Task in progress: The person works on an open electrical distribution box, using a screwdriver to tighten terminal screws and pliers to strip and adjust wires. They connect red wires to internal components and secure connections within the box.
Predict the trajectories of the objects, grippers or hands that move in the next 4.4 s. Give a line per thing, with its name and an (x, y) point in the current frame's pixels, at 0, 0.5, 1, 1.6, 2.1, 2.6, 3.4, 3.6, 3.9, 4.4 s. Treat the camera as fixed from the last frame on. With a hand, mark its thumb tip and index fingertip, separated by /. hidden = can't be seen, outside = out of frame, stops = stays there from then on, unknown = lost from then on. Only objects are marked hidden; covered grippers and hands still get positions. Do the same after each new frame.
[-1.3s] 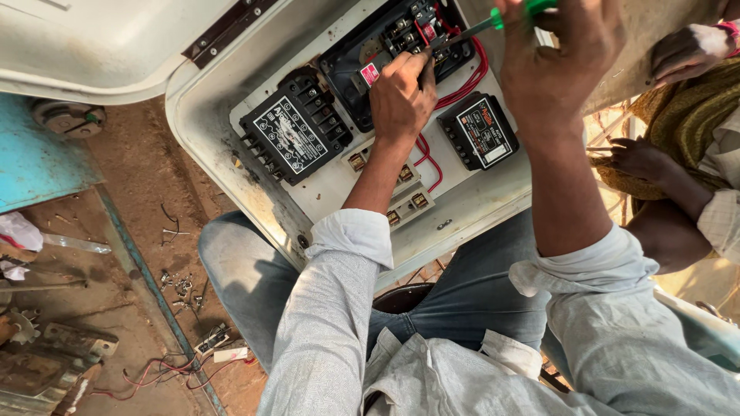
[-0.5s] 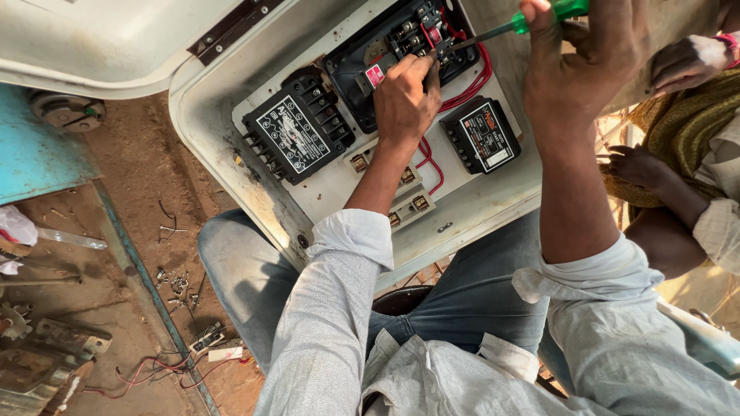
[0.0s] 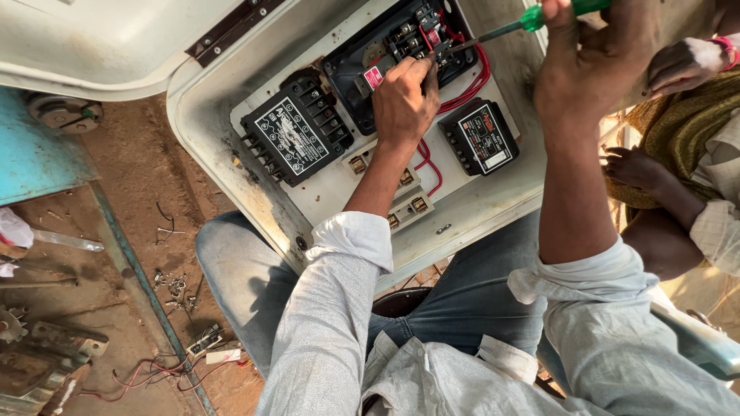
green-handled screwdriver: (526, 21) (506, 29) (499, 36) (491, 46) (653, 185) (411, 394) outside (428, 399) (440, 377) (383, 409)
short blue wire: hidden hidden hidden hidden (320, 202) (344, 394) outside (366, 405) (373, 405) (365, 405)
left hand: (435, 65)/(432, 58) (437, 70)/(435, 65) (444, 74)/(442, 64) (440, 77)/(433, 76) (320, 203)/(320, 214) (330, 384)/(342, 392) outside/(346, 410) outside outside outside
right hand: outside (504, 27)/(525, 7) unknown

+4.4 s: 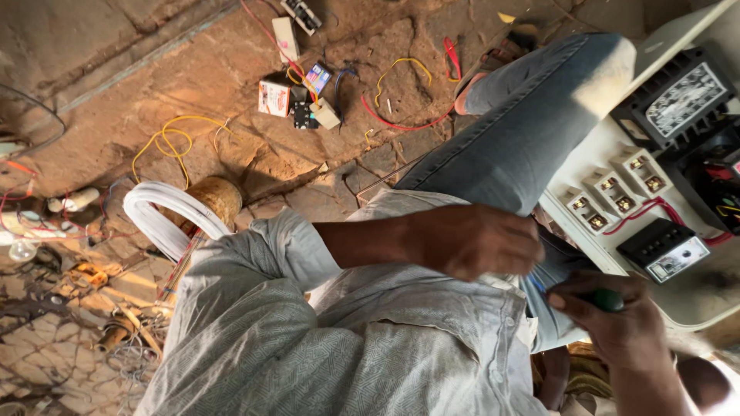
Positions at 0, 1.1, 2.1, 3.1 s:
green-handled screwdriver: (601, 300) (629, 310) (650, 393) (668, 382)
loose red wire: (402, 127) (402, 127) (447, 195) hidden
left hand: (500, 266)/(520, 260) (355, 150)/(341, 142) (371, 145)/(375, 143) unknown
right hand: (563, 299)/(564, 288) (607, 287)/(612, 285) (646, 363)/(653, 359) (648, 392)/(670, 399)

